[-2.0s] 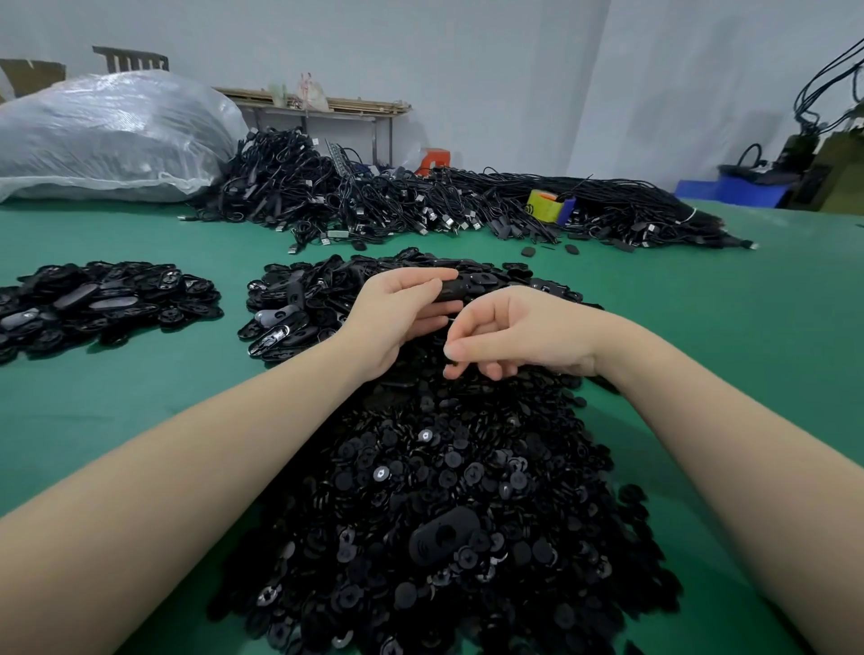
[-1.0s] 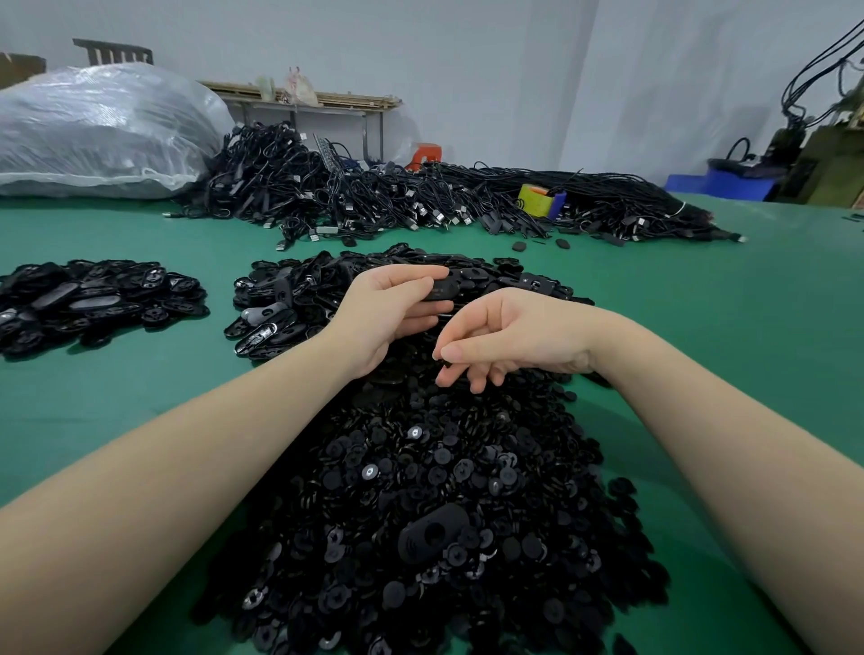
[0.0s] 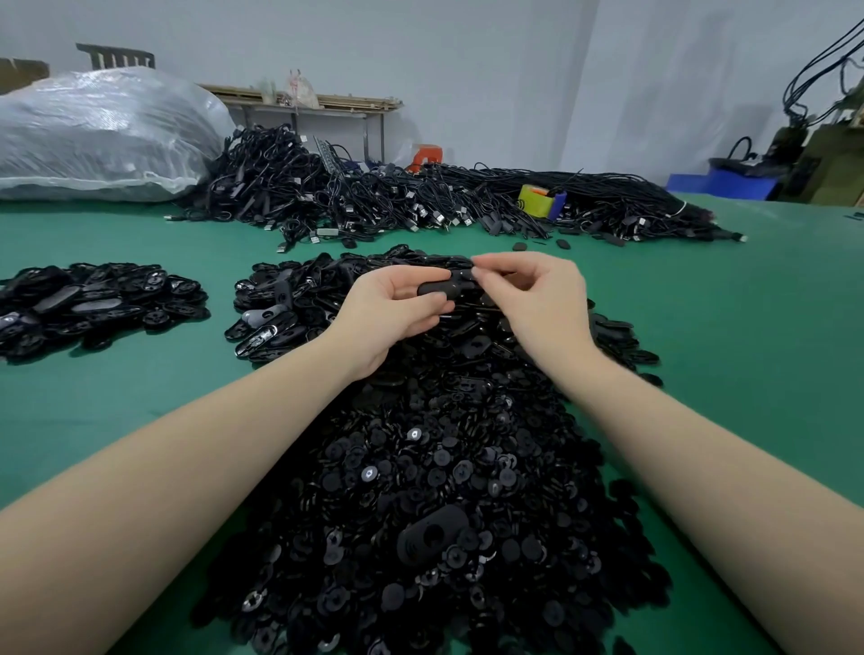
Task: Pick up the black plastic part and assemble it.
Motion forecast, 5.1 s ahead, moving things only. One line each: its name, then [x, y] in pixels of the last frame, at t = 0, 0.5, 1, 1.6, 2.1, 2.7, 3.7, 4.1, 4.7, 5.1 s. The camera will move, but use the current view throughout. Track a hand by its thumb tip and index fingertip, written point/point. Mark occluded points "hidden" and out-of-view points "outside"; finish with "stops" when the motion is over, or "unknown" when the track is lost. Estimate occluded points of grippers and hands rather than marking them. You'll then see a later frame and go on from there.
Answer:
black oval plastic shell: [444, 289] [451, 289] [452, 284] [450, 290] [446, 284] [450, 288] [457, 295] [463, 298] [465, 300] [457, 297]
small round black button: [468, 271] [470, 289] [474, 286] hidden hidden hidden hidden hidden hidden hidden
left hand: [443, 299]/[449, 274] [437, 290]/[452, 270] [446, 299]/[449, 268] [446, 303]/[456, 273] [441, 290]/[451, 273] [448, 294]/[447, 269] [453, 290]/[465, 292] stops
right hand: [479, 273]/[471, 264] [479, 291]/[472, 286] [477, 293]/[469, 269] [471, 297]/[463, 291] [476, 295]/[473, 285] [472, 294]/[466, 292] [470, 303]/[456, 281] [464, 304]/[462, 287] [465, 302]/[461, 291] [465, 298]/[456, 281]

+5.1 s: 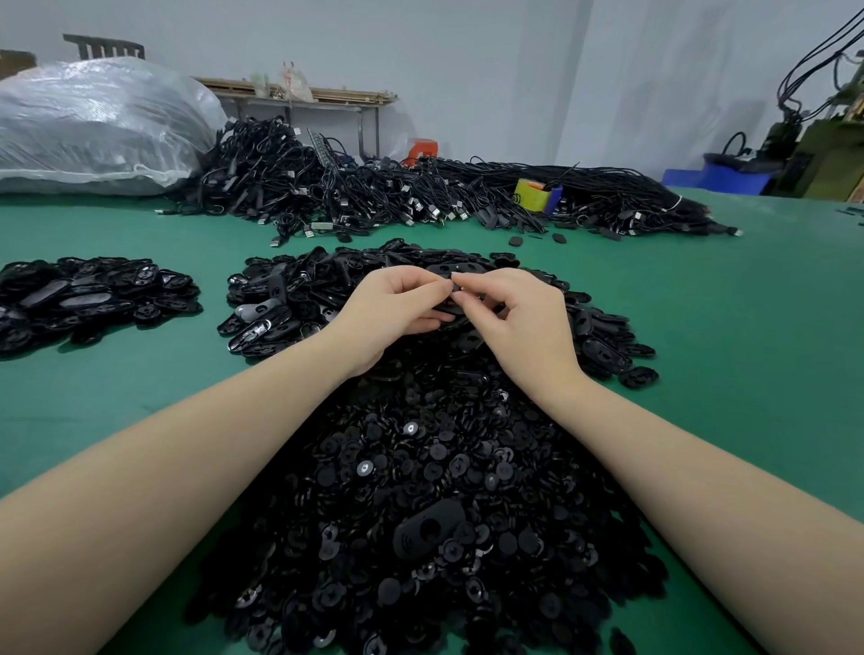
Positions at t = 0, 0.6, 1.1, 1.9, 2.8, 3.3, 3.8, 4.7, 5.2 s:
left hand: [449, 283]/[459, 291] [445, 287]/[456, 272] stops
right hand: [460, 292]/[451, 274] [462, 291]/[459, 280] [460, 294]/[455, 284] [457, 294]/[448, 285] [457, 294]/[449, 285] stops

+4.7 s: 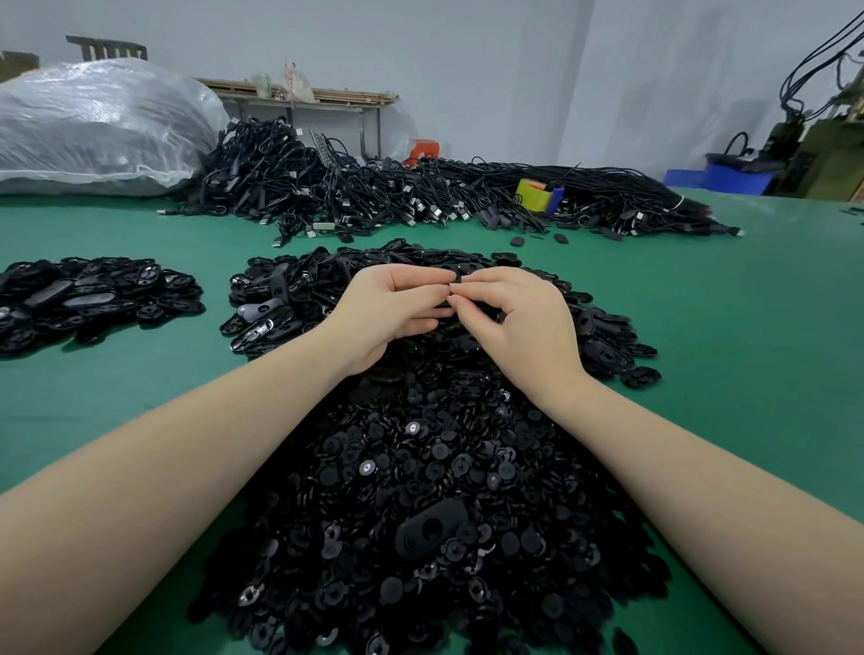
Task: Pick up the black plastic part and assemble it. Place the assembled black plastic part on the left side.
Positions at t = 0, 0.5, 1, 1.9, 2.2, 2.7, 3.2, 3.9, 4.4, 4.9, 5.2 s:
black oval plastic shell: [451, 289] [451, 290] [451, 293] [455, 296] [453, 298] [452, 298] [458, 279] [257, 282] [133, 284] stops
left hand: [448, 287]/[455, 273] [449, 288]/[458, 274] [450, 292]/[461, 277] [454, 303]/[464, 281] [450, 307]/[462, 285] [451, 306]/[464, 286] [448, 281]/[456, 267] [192, 262]/[189, 242] [431, 288]/[445, 277] [441, 311]/[458, 297] [448, 319]/[460, 293]
right hand: [459, 295]/[452, 286] [458, 296]/[453, 291] [458, 297]/[449, 288] [464, 303]/[462, 293] [461, 307]/[463, 299] [460, 309]/[463, 305] [488, 262]/[473, 274] [491, 264]/[473, 280] [457, 316]/[450, 292] [455, 320]/[446, 303] [463, 315]/[458, 307]

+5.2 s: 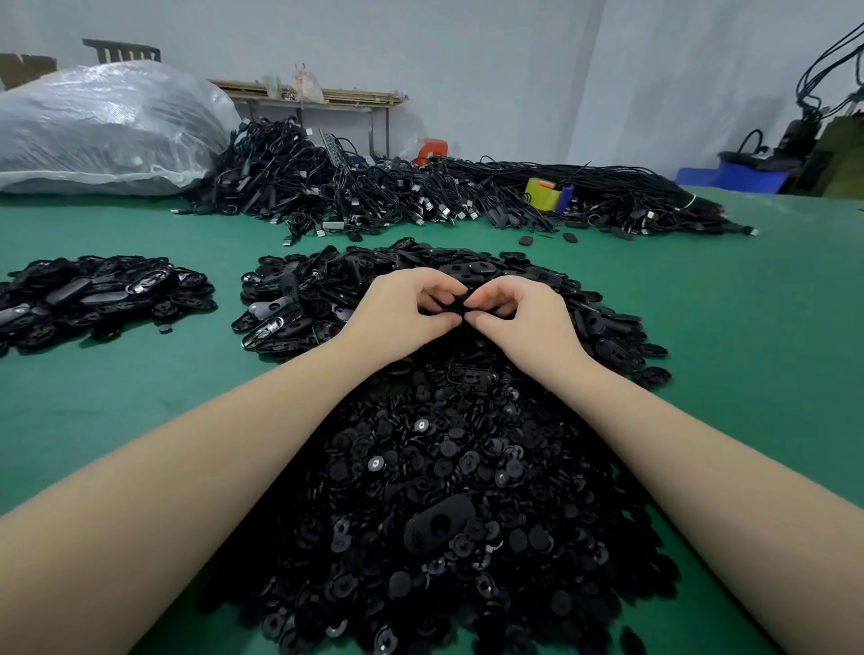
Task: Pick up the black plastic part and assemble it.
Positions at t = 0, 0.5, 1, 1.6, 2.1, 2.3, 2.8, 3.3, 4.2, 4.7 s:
black oval plastic shell: [458, 305] [459, 305] [459, 287] [467, 280] [465, 279] [461, 278] [446, 282] [446, 264] [469, 264] [462, 281]
left hand: [457, 318]/[469, 292] [460, 295]/[464, 280] [445, 262]/[457, 265] [454, 267]/[460, 278] [443, 263]/[460, 276] [440, 257]/[454, 273] [461, 285]/[447, 283] [446, 272]/[448, 264] [453, 257]/[457, 244] [447, 276]/[452, 263]
right hand: [471, 314]/[466, 306] [444, 315]/[461, 306] [463, 297]/[463, 291] [483, 266]/[471, 285] [486, 265]/[471, 283] [478, 271]/[470, 284] [467, 289]/[462, 285] [438, 393]/[427, 377] [494, 275]/[491, 264] [485, 276]/[477, 267]

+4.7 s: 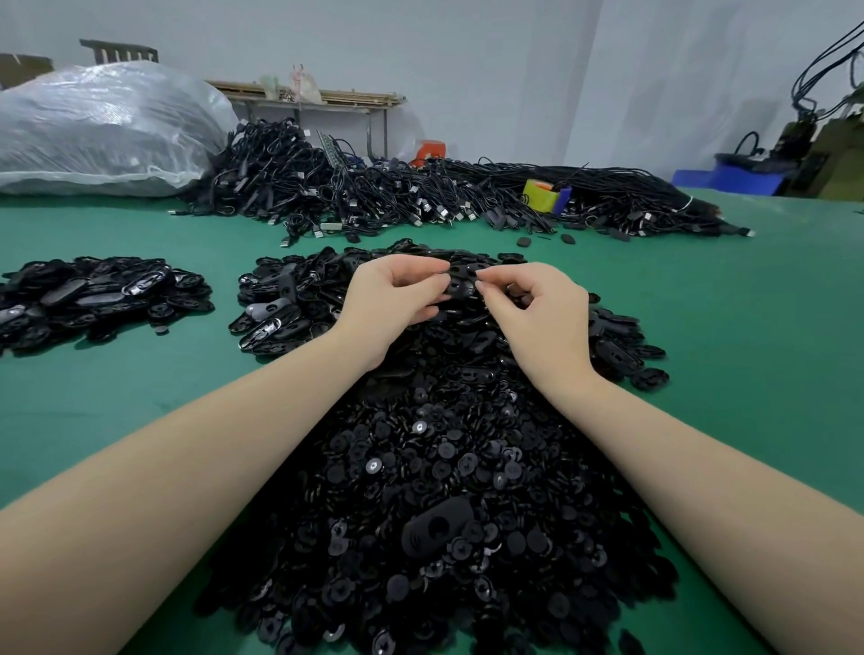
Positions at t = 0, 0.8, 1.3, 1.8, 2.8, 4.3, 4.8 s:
left hand: [446, 277]/[450, 264] [451, 281]/[459, 267] [452, 284]/[464, 268] [459, 275]/[474, 271] [457, 275]/[466, 280] [462, 285]/[461, 267] [455, 280]/[458, 262]

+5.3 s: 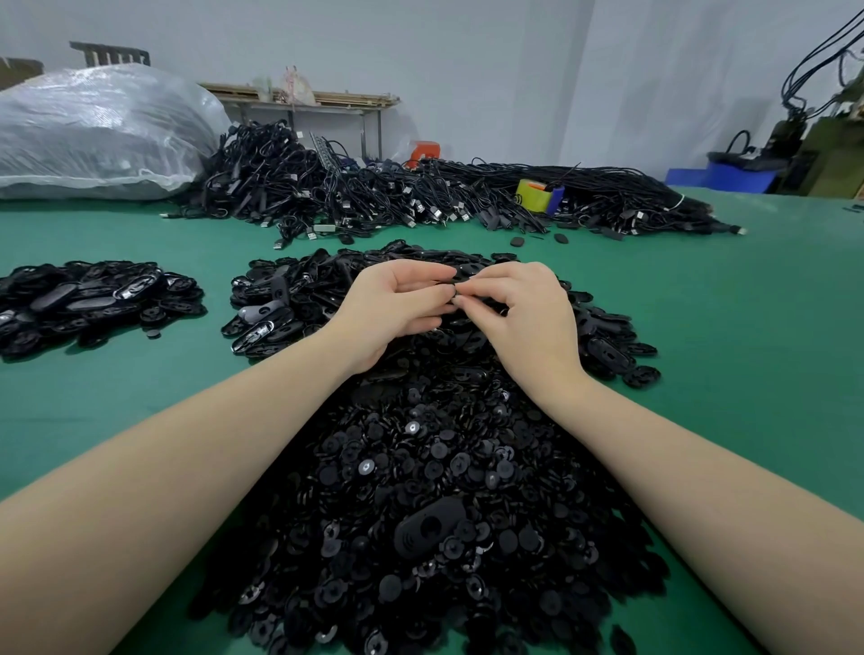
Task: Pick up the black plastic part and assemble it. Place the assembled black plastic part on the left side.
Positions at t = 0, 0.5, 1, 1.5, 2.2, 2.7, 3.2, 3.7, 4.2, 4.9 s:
black oval plastic shell: [455, 288] [450, 288] [457, 289] [462, 292] [459, 296] [456, 295] [454, 297] [458, 283] [273, 209] hidden
left hand: [452, 287]/[456, 271] [448, 287]/[455, 271] [451, 289]/[463, 271] [451, 290]/[467, 275] [452, 295]/[466, 279] [455, 304]/[466, 284] [453, 305]/[464, 283] [452, 284]/[456, 274] [268, 225]/[284, 197] [436, 281]/[456, 279]
right hand: [459, 294]/[455, 287] [455, 296]/[448, 287] [467, 298]/[463, 288] [466, 301]/[463, 286] [466, 303]/[464, 288] [465, 304]/[463, 297] [464, 308]/[464, 301] [487, 263]/[469, 274] [523, 242]/[506, 250] [485, 304]/[478, 293]

